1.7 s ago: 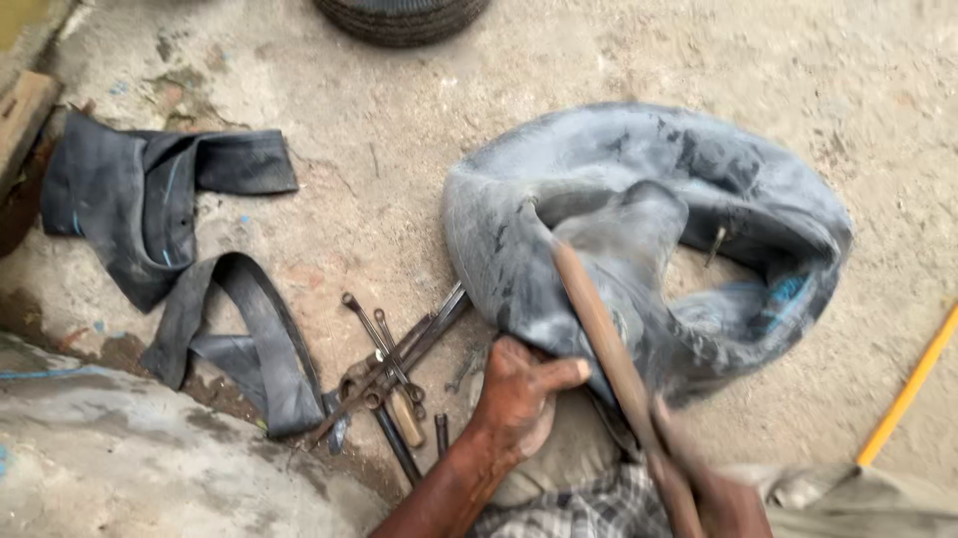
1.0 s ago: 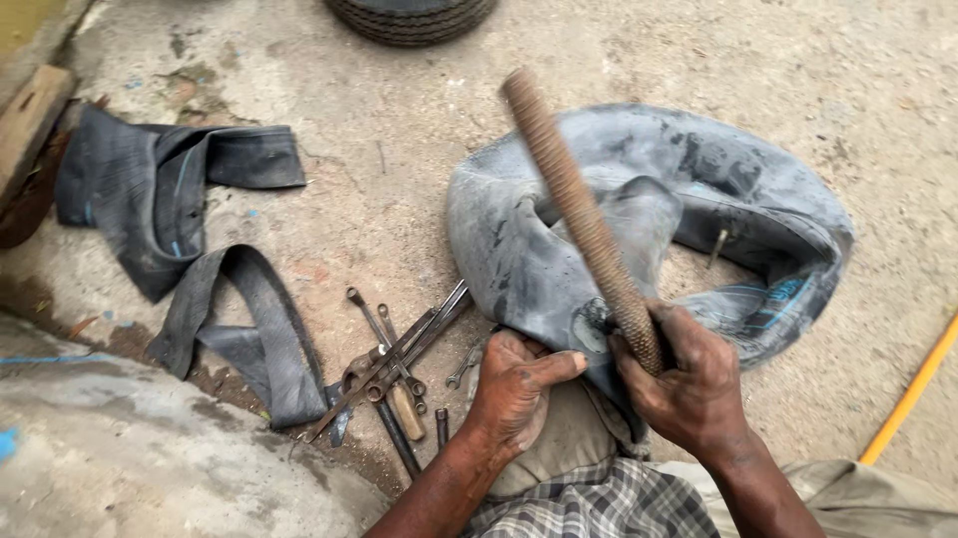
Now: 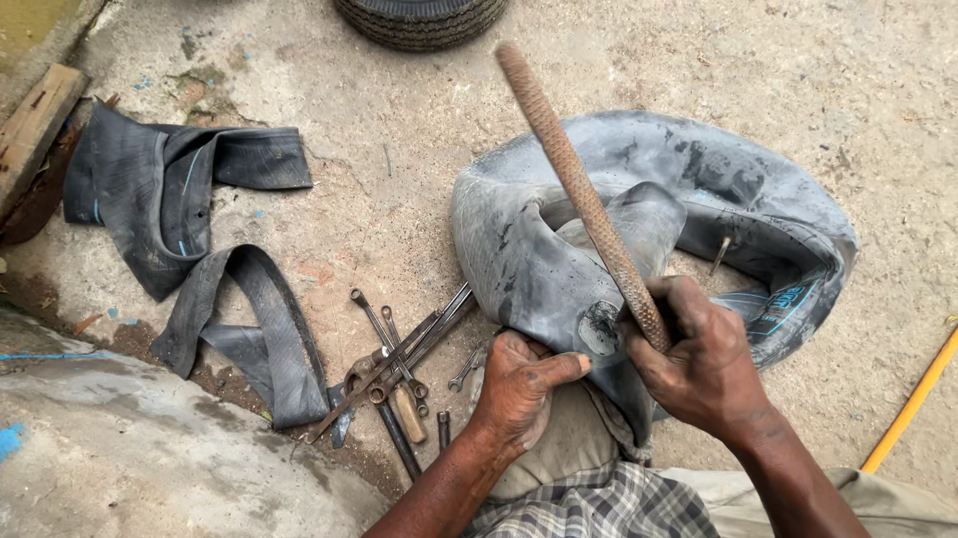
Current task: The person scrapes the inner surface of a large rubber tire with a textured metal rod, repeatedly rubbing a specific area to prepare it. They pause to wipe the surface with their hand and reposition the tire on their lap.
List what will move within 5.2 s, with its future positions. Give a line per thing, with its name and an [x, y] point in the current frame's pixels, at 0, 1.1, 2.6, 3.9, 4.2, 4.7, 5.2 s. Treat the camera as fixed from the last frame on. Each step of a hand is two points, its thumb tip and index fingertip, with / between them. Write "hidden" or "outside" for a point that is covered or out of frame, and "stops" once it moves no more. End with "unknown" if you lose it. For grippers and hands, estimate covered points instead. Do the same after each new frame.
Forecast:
rusty metal rasp: [602, 232] [573, 230] [648, 397] [623, 357] [636, 253] [642, 251] [634, 249]
left hand: [585, 363]/[582, 353] [597, 362]/[590, 335] [579, 372]/[576, 341] [578, 366]/[573, 328] [576, 362]/[568, 332] [568, 362]/[559, 318] [574, 359]/[572, 309]
right hand: [629, 334]/[638, 304] [607, 312]/[617, 282] [687, 457]/[684, 407] [657, 383]/[652, 334] [653, 339]/[650, 306] [667, 340]/[670, 291] [644, 334]/[642, 285]

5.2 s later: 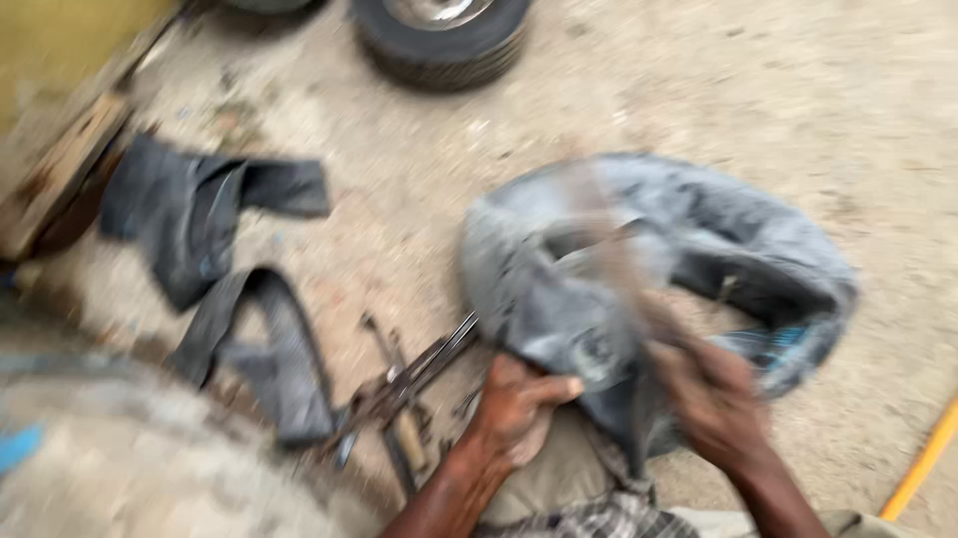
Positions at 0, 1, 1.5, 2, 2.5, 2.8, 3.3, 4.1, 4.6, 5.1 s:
rusty metal rasp: [635, 284] [619, 286] [651, 320] [647, 444] [628, 401] [640, 344] [705, 428] [649, 297] [638, 319] [622, 362]
left hand: [575, 389]/[574, 340] [576, 386]/[572, 349] [575, 377]/[572, 363] [571, 380]/[568, 358] [571, 384]/[573, 358] [572, 381]/[576, 358] [574, 388]/[573, 348] [578, 393]/[564, 361] [572, 395]/[560, 356] [580, 391]/[572, 376]
right hand: [643, 366]/[642, 319] [638, 346]/[639, 296] [668, 394]/[671, 343] [674, 482]/[670, 430] [664, 455]/[662, 405] [677, 420]/[676, 372] [722, 498]/[723, 451] [653, 393]/[658, 357] [645, 401]/[653, 356] [644, 416]/[651, 367]

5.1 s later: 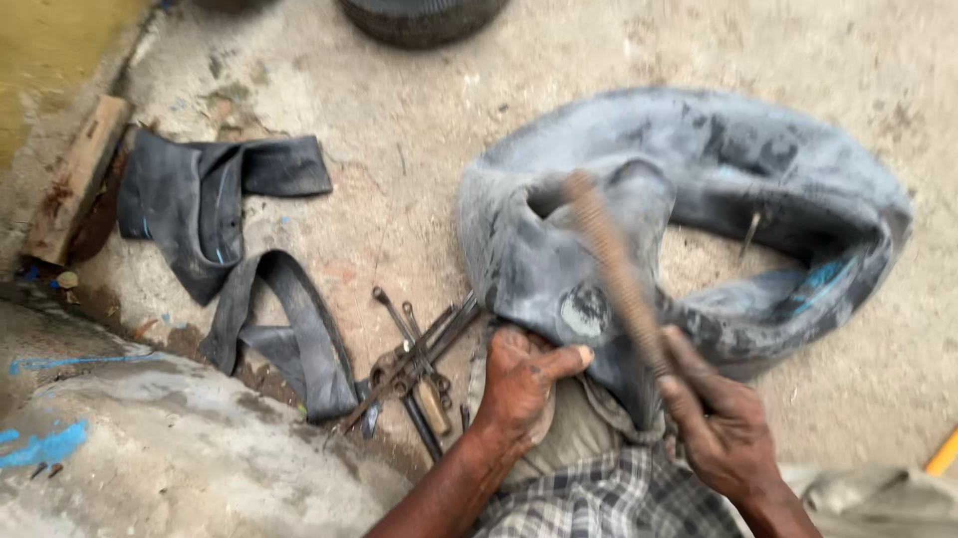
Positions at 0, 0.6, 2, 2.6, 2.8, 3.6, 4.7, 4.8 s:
rusty metal rasp: [636, 318] [607, 260] [624, 271] [613, 245] [599, 240] [635, 316] [606, 336] [608, 336]
left hand: [587, 352]/[579, 338] [575, 358]/[566, 328] [586, 356]/[582, 331] [581, 334]/[593, 304] [577, 333]/[585, 300] [555, 320]/[566, 321] [538, 356]/[559, 350] [544, 348]/[553, 347]
right hand: [661, 372]/[668, 320] [597, 335]/[630, 290] [609, 333]/[609, 300] [610, 319]/[610, 280] [608, 317]/[615, 291] [618, 389]/[631, 364] [597, 421]/[616, 387] [596, 421]/[615, 386]

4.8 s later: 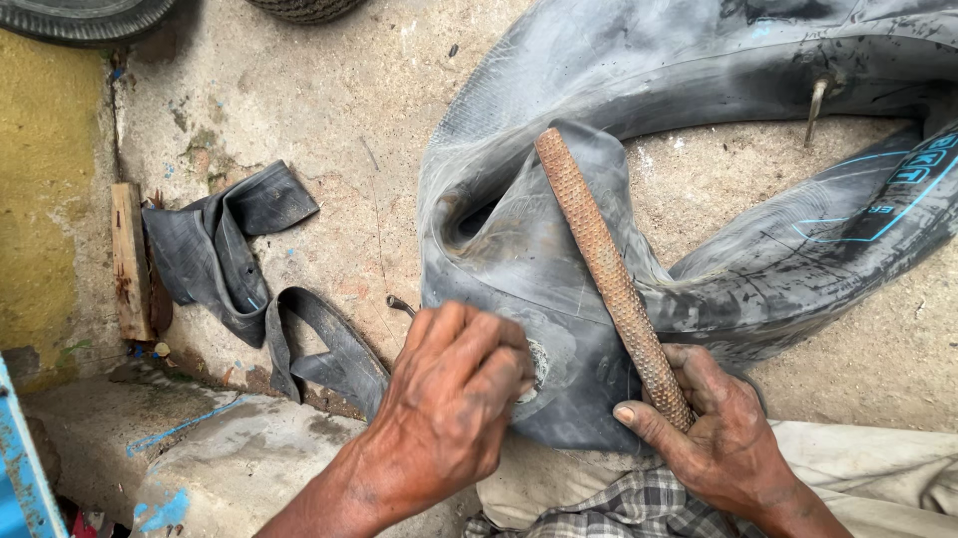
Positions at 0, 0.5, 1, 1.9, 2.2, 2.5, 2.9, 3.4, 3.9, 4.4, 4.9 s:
rusty metal rasp: [624, 306] [621, 302] [622, 291] [658, 305] [680, 352] [597, 255] [631, 306] [620, 295] [664, 342] [548, 251] [656, 232]
left hand: [510, 381]/[518, 380] [529, 337]/[518, 340] [518, 266]/[513, 280] [551, 350]/[530, 295] [571, 366]/[553, 313] [583, 366]/[573, 321] [587, 369]/[577, 330] [587, 362]/[576, 324] [562, 357]/[551, 335] [571, 359]/[568, 329] [578, 360]/[578, 317]
right hand: [623, 413]/[645, 363] [622, 401]/[644, 353] [627, 389]/[646, 345] [674, 364]/[683, 300] [723, 438]/[725, 366] [649, 332]/[648, 270] [694, 395]/[683, 328] [688, 379]/[676, 313] [742, 423]/[737, 364] [633, 331]/[608, 267] [730, 352]/[722, 283]

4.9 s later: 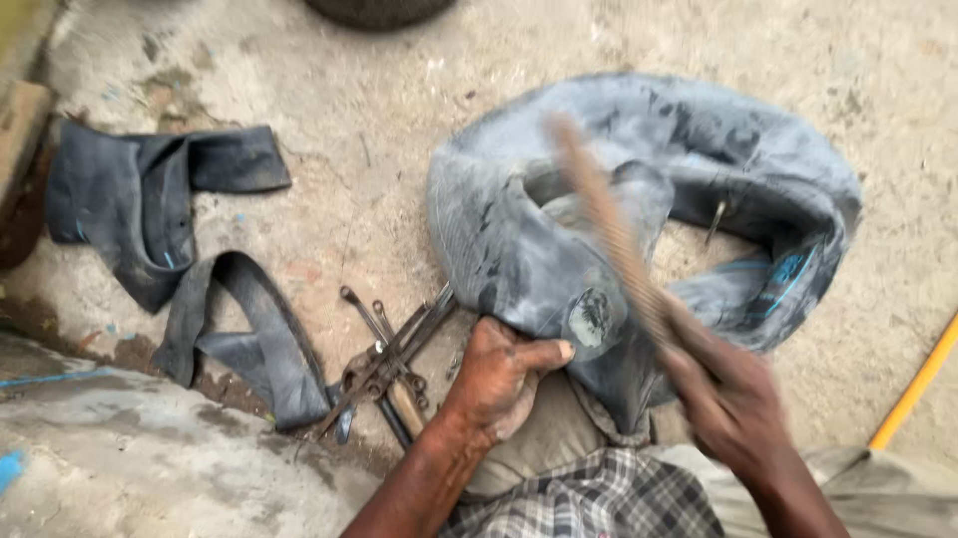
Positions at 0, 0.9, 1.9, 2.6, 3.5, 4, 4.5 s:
rusty metal rasp: [629, 266] [646, 394] [606, 369] [613, 257] [626, 287] [665, 347] [679, 261]
left hand: [563, 350]/[564, 317] [558, 352]/[551, 302] [579, 355]/[574, 322] [576, 352]/[578, 310] [572, 347]/[568, 321] [564, 353]/[566, 310] [566, 351]/[556, 300]
right hand: [670, 364]/[668, 313] [685, 448]/[688, 402] [627, 436]/[632, 375] [635, 305]/[639, 256] [638, 331]/[645, 283] [691, 373]/[680, 331] [702, 305]/[683, 264]

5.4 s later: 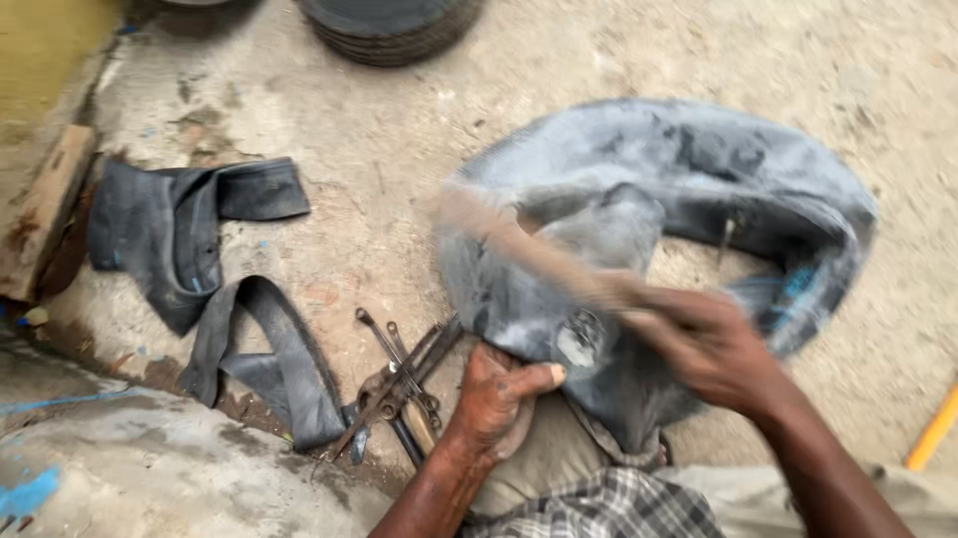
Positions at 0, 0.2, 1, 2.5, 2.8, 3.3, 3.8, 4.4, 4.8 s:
rusty metal rasp: [587, 287] [627, 354] [644, 333] [625, 494] [576, 316] [566, 309] [588, 290] [677, 358] [624, 288]
large gray rubber inner tube: [647, 257] [642, 259] [647, 259] [628, 266] [635, 261] [633, 257] [629, 256] [618, 260] [630, 257]
left hand: [558, 375]/[555, 330] [563, 377]/[558, 330] [541, 276]/[563, 276] [566, 445]/[559, 381] [564, 431]/[549, 357] [565, 429]/[542, 357] [566, 423]/[546, 349] [567, 419]/[547, 351] [563, 420]/[540, 346]
right hand: [633, 327]/[615, 287] [655, 372]/[629, 337] [604, 417]/[645, 395] [662, 529]/[654, 474] [638, 400]/[633, 356] [627, 384]/[618, 345] [643, 375]/[642, 333] [678, 402]/[679, 361] [628, 375]/[624, 334]

